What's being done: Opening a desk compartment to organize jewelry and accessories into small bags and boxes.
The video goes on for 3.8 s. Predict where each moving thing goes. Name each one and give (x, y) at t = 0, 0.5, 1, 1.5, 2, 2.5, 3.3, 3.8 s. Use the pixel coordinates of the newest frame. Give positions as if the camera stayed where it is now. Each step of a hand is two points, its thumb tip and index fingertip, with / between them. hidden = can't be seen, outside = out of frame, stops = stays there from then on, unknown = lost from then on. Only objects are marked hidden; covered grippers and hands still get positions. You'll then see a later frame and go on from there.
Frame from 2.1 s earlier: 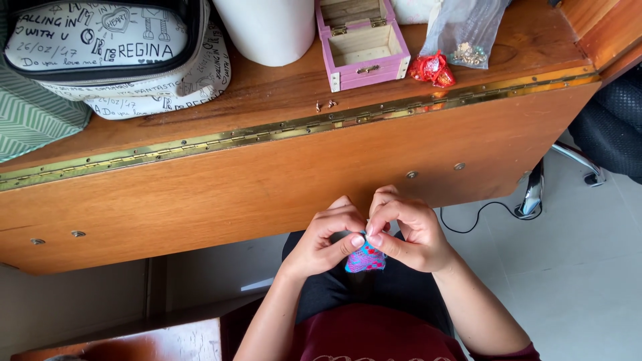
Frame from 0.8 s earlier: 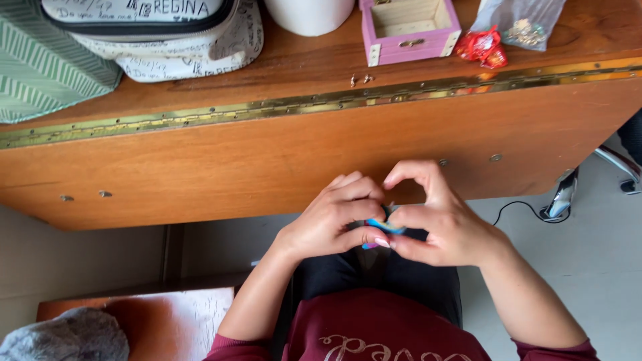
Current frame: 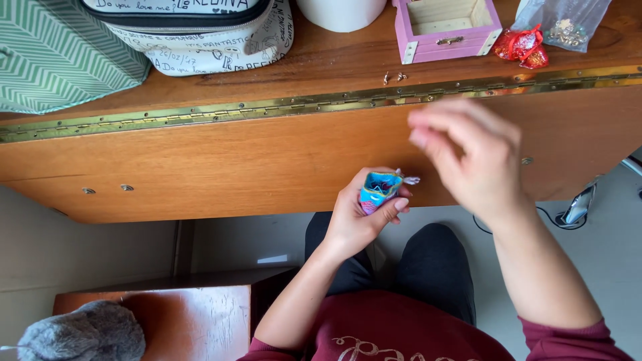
blue and purple patterned drawstring pouch: (379, 192) (372, 167) (385, 167) (386, 172) (400, 179) (400, 177) (436, 194) (538, 186)
pair of small gold earrings: (394, 77) (395, 74) (396, 71) (380, 168) hidden hidden hidden hidden
left hand: (403, 201)/(399, 175) (398, 165)/(385, 143) (394, 174)/(394, 143) (406, 173)/(397, 144) (412, 187)/(409, 155) (416, 183)/(414, 168) (457, 190)/(458, 182) (531, 207)/(531, 145)
right hand: (412, 140)/(415, 126) (399, 83)/(396, 72) (410, 63)/(407, 62) (393, 159)/(395, 155) (427, 168)/(417, 164) (440, 166)/(444, 156) (514, 164)/(522, 166) (637, 146)/(632, 148)

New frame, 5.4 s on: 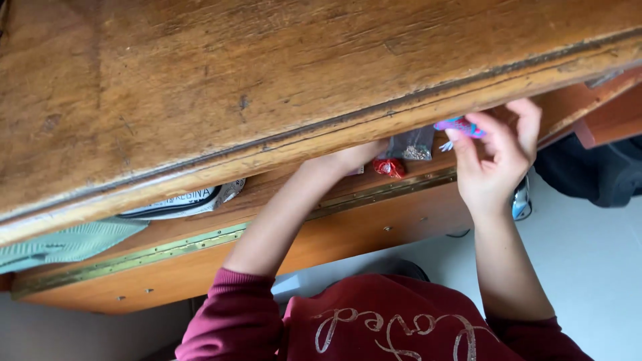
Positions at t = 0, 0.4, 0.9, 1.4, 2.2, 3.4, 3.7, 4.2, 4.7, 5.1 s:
blue and purple patterned drawstring pouch: (461, 126) (470, 133) (481, 142) (488, 212) (472, 184) (427, 193) (408, 204) (386, 185) (373, 190) (373, 196)
small red pouch: (389, 167) (389, 167) (389, 167) (389, 167) (389, 167) (389, 167) (389, 167) (389, 167) (401, 147) (393, 156)
sheer pale blue drawstring bag: (411, 144) (410, 157) (425, 164) (470, 225) (439, 209) (433, 225) (401, 193) (390, 178) (378, 181) (375, 191)
left hand: (374, 133)/(379, 127) (353, 115)/(376, 112) (426, 153)/(426, 121) (466, 208)/(454, 202) (436, 198)/(437, 192) (392, 223)/(400, 216) (387, 211)/(392, 205) (366, 200)/(367, 192) (355, 201)/(352, 194) (356, 198)/(355, 192)
right hand: (449, 129)/(463, 115) (470, 121)/(478, 119) (460, 142)/(476, 119) (484, 214)/(504, 193) (477, 196)/(481, 167) (435, 204)/(435, 182) (420, 216)/(423, 202) (415, 170)/(405, 155) (395, 154)/(392, 135) (388, 160)/(387, 138)

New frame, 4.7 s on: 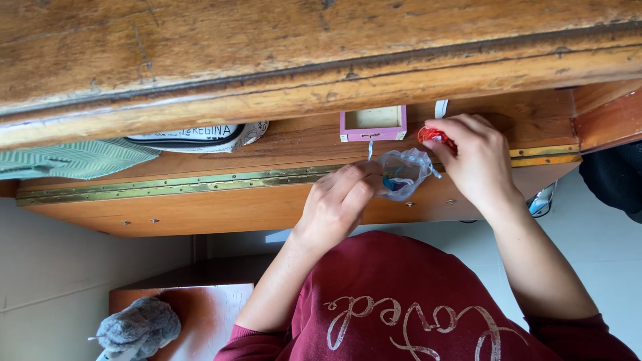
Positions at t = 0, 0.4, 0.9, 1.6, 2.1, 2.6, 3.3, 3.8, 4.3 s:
blue and purple patterned drawstring pouch: (396, 185) (394, 190) (375, 198) (392, 206) hidden hidden hidden hidden hidden
small red pouch: (434, 137) (428, 154) (389, 169) (375, 207) (384, 191) (395, 173) (387, 172) (390, 163) (392, 168)
sheer pale blue drawstring bag: (402, 174) (397, 184) (374, 194) (378, 203) (382, 158) (392, 158) (399, 146) (396, 150) (398, 152)
left hand: (372, 191)/(372, 184) (374, 187)/(375, 181) (362, 178)/(361, 173) (370, 191)/(374, 173) (375, 159)/(380, 150) (378, 142)/(379, 112) (369, 133)/(373, 122) (327, 126)/(326, 111) (315, 131)/(316, 124)
right hand: (426, 144)/(429, 122) (422, 156)/(428, 131) (384, 177)/(391, 153) (391, 206)/(364, 140) (395, 166)/(371, 114) (404, 160)/(392, 104) (369, 146)/(388, 89) (385, 136)/(403, 88) (392, 146)/(409, 107)

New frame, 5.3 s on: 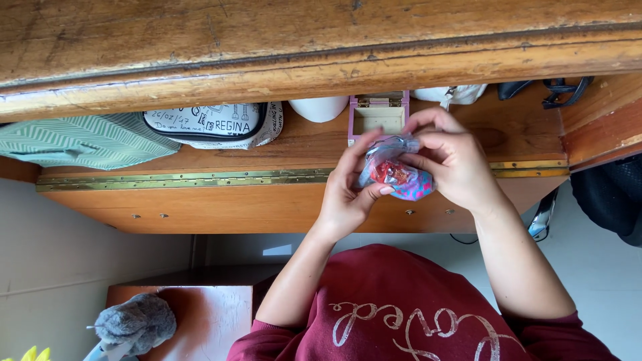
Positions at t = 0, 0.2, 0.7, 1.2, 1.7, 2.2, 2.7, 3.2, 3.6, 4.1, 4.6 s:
blue and purple patterned drawstring pouch: (413, 186) (410, 183) (403, 159) (398, 114) (393, 103) (389, 116) (386, 117) (391, 120) (392, 123) (394, 128) hidden
small red pouch: (388, 172) (387, 168) (371, 150) (380, 100) (372, 97) (372, 112) (375, 118) (373, 121) (374, 124) (376, 129) hidden
sheer pale blue drawstring bag: (395, 168) (392, 168) (377, 154) (381, 114) (378, 103) (383, 108) (381, 116) (379, 120) (380, 123) (383, 129) hidden
pink wooden jewelry box: (378, 118) (378, 118) (378, 118) (378, 118) (378, 118) (378, 118) (373, 100) (377, 104) (379, 110) (379, 107) (392, 111)
left hand: (394, 188)/(376, 134) (391, 180)/(381, 147) (385, 162)/(347, 121) (361, 138)/(365, 125) (366, 124)/(363, 119) (366, 121)/(366, 97) (370, 139)/(367, 119) (369, 140)/(349, 89) (373, 146)/(341, 82) (375, 149)/(349, 85) (380, 153)/(367, 98)
right hand: (401, 160)/(399, 149) (404, 151)/(415, 132) (386, 174)/(375, 135) (385, 122)/(389, 94) (380, 115)/(389, 93) (407, 120)/(385, 115) (391, 142)/(389, 119) (404, 117)/(409, 91) (395, 116)/(405, 78) (404, 115)/(406, 84) (387, 149)/(393, 115)

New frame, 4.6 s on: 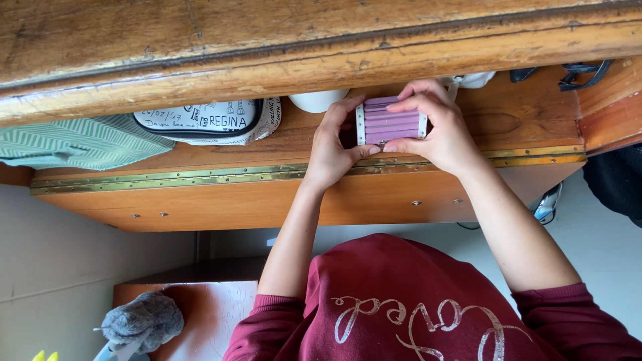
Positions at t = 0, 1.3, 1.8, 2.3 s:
right hand: (387, 148)/(392, 112) (537, 103)/(571, 82) (518, 121)/(552, 98) (539, 135)/(556, 124)

